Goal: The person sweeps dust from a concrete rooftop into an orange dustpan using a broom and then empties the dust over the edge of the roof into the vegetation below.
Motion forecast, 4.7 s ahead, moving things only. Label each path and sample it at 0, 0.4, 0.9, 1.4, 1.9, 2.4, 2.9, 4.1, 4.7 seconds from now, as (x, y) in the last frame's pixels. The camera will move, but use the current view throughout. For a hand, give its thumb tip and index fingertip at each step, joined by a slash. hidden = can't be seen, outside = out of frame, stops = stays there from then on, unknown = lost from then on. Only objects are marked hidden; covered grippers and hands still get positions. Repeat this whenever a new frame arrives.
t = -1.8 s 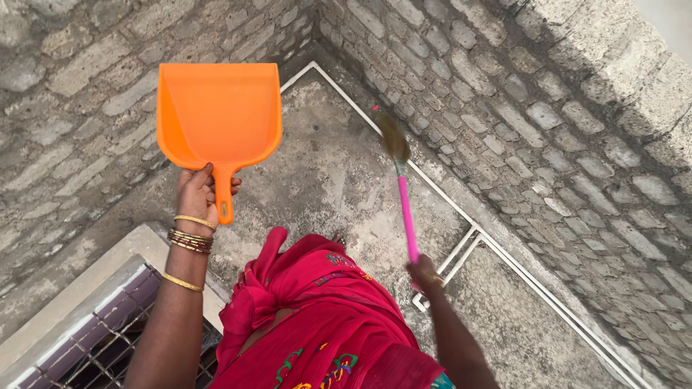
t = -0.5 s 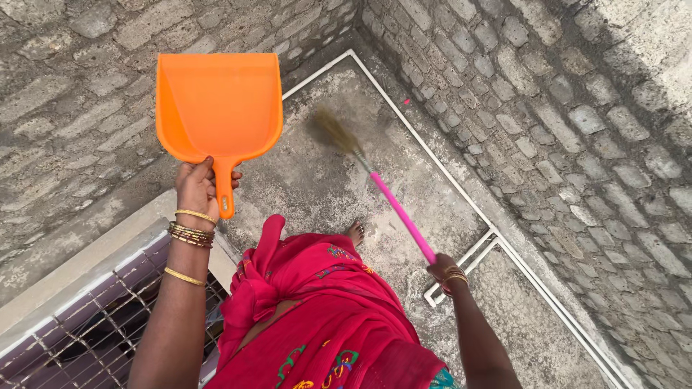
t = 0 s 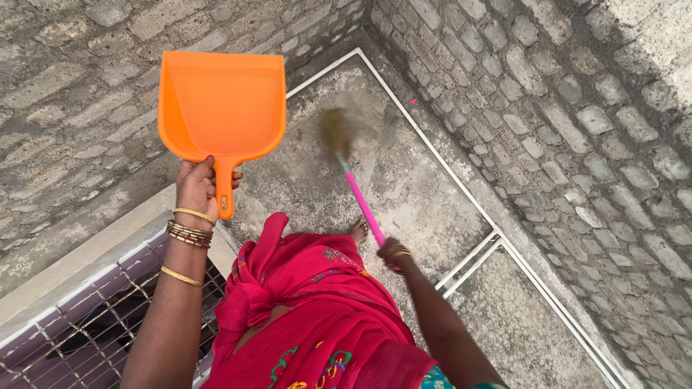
orange plastic dustpan: (223, 110) (206, 126) (212, 116) (197, 117) (223, 81) (272, 42) (306, 34) (281, 62) (286, 59)
grass broom with pink handle: (353, 182) (398, 192) (351, 183) (363, 175) (402, 142) (421, 114) (429, 94) (420, 92) (398, 102)
left hand: (208, 156)/(211, 154) (194, 170)/(198, 166) (197, 161)/(203, 158) (188, 163)/(197, 160) (219, 126)/(227, 122) (269, 89)/(269, 86) (302, 79)/(304, 76) (284, 102)/(285, 99) (288, 102)/(291, 99)
right hand: (376, 251)/(381, 251) (383, 253)/(387, 257) (385, 258)/(391, 253) (355, 229)/(364, 230) (395, 192)/(401, 194) (455, 191)/(459, 177) (456, 162)/(459, 153) (459, 158)/(461, 145) (455, 154)/(453, 143)

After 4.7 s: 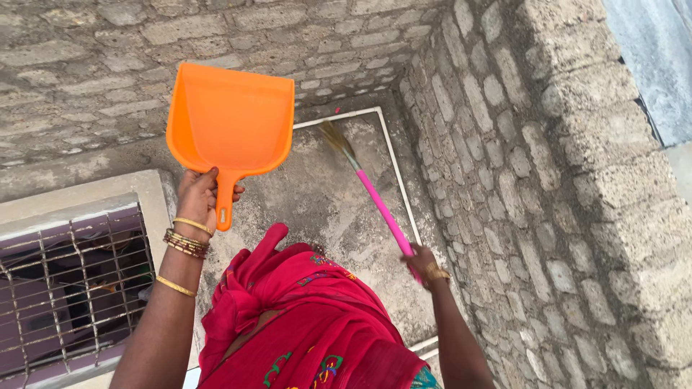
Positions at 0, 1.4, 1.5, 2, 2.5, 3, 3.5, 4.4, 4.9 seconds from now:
orange plastic dustpan: (230, 125) (203, 145) (194, 150) (169, 155) (95, 192) (76, 214) (51, 235) outside (25, 324)
grass broom with pink handle: (368, 186) (362, 188) (376, 188) (327, 195) (342, 207) (319, 217) (264, 241) (228, 250) (270, 251)
left hand: (215, 167)/(223, 164) (192, 190)/(199, 184) (184, 197)/(191, 190) (160, 202)/(171, 196) (92, 243)/(103, 233) (69, 267)/(80, 257) (46, 286)/(62, 275) outside/(6, 326) (51, 370)/(61, 356)
right hand: (401, 260)/(407, 246) (408, 253)/(410, 243) (415, 264)/(416, 250) (363, 256)/(365, 244) (337, 257)/(342, 257) (352, 300)/(359, 278) (279, 303)/(285, 301) (256, 298)/(260, 298) (280, 287)/(284, 288)

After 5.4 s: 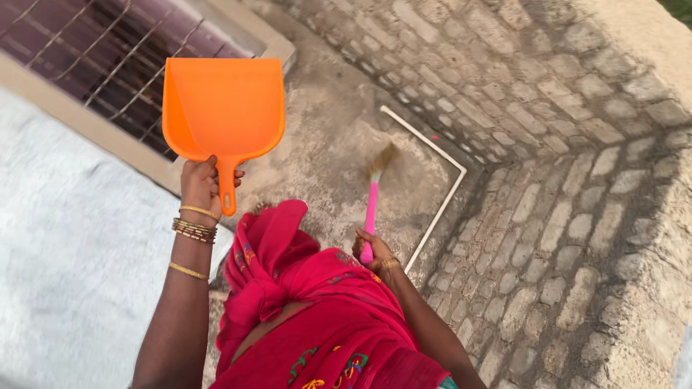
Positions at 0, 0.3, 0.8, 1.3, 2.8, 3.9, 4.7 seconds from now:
orange plastic dustpan: (224, 112) (177, 134) (106, 171) (44, 214) (90, 186) (167, 143) (166, 75)
grass broom with pink handle: (373, 194) (350, 194) (272, 247) (280, 208) (316, 178) (313, 195) (318, 142)
left hand: (213, 156)/(222, 149) (173, 182)/(182, 175) (105, 222)/(115, 215) (47, 268)/(58, 262) (89, 241)/(104, 232) (165, 195)/(170, 188) (157, 126)/(167, 122)
right hand: (357, 226)/(362, 237) (364, 267)/(362, 269) (340, 265)/(350, 255) (316, 279)/(328, 280) (347, 229)/(358, 234) (371, 255)/(384, 254) (341, 218)/(351, 218)

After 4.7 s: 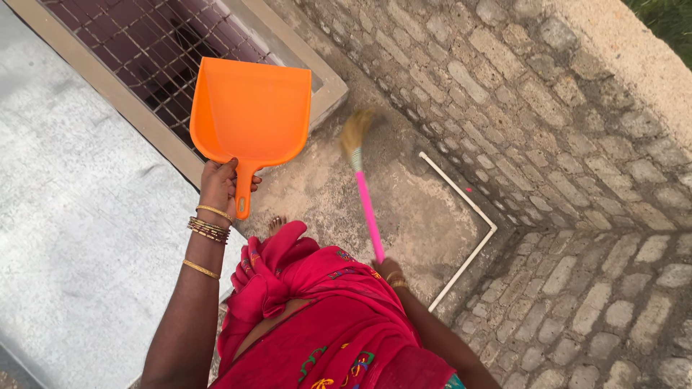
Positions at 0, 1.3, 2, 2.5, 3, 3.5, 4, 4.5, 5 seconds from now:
orange plastic dustpan: (251, 116) (237, 13) outside outside outside outside outside outside outside
grass broom with pink handle: (361, 185) (367, 158) (378, 118) (356, 1) (342, 15) (370, 59) outside (357, 41) (355, 57)
left hand: (234, 157)/(241, 155) (210, 45)/(220, 47) outside outside outside outside outside outside outside
right hand: (371, 262)/(381, 264) (376, 226)/(385, 239) (402, 181)/(413, 193) (399, 52)/(414, 53) (374, 51)/(375, 54) (382, 107)/(387, 116) (378, 53)/(384, 64) (367, 92)/(372, 99) (367, 125)/(374, 137)

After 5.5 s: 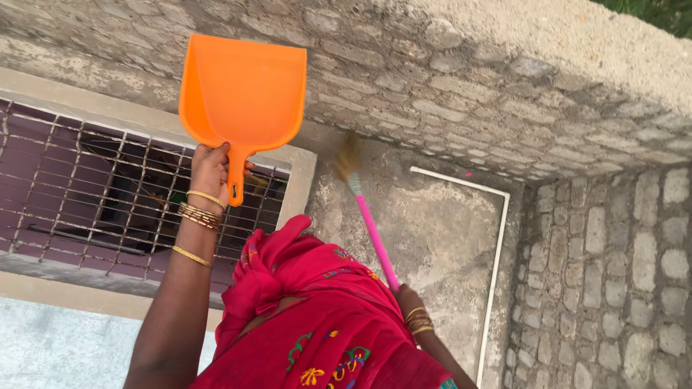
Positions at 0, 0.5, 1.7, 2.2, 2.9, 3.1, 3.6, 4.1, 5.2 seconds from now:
orange plastic dustpan: (243, 96) (286, 103) (329, 168) (303, 182) (279, 166) (248, 169) (211, 172) (224, 163) (269, 170)
grass broom with pink handle: (363, 206) (376, 215) (381, 236) (364, 223) (324, 201) (346, 200) (301, 180) (293, 187) (372, 214)
left hand: (225, 141)/(230, 139) (261, 145)/(263, 143) (301, 210)/(299, 205) (280, 226)/(280, 218) (262, 212)/(264, 205) (235, 220)/(235, 211) (198, 218)/(209, 213) (210, 206)/(219, 201) (248, 215)/(253, 209)
right hand: (392, 287)/(400, 291) (394, 286)/(395, 288) (397, 294)/(405, 296) (394, 288)/(403, 287) (363, 253)/(363, 255) (347, 246)/(348, 250) (329, 234)/(332, 233) (326, 234)/(327, 235) (374, 261)/(373, 264)

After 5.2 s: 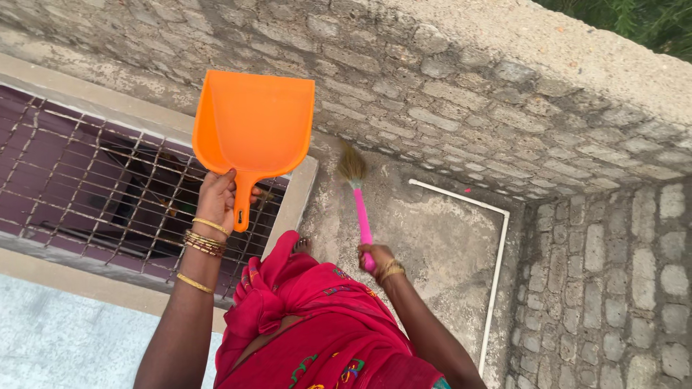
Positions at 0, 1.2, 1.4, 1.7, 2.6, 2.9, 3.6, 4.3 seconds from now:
orange plastic dustpan: (254, 129) (306, 175) (276, 186) (274, 177) (307, 164) (312, 182) (316, 201) (305, 201)
grass broom with pink handle: (359, 200) (419, 205) (396, 216) (417, 215) (434, 220) (403, 242) (402, 267) (401, 289)
left hand: (231, 168)/(238, 165) (277, 216)/(282, 214) (255, 226)/(259, 222) (253, 217)/(256, 213) (283, 203)/(286, 201) (287, 218)/(291, 215) (289, 238)/(295, 234) (273, 234)/(279, 230)
right hand: (358, 246)/(358, 249) (457, 280)/(458, 267) (425, 271)/(427, 264) (477, 260)/(479, 255) (500, 287)/(498, 273) (418, 294)/(421, 295) (400, 335)/(406, 326) (373, 337)/(379, 334)

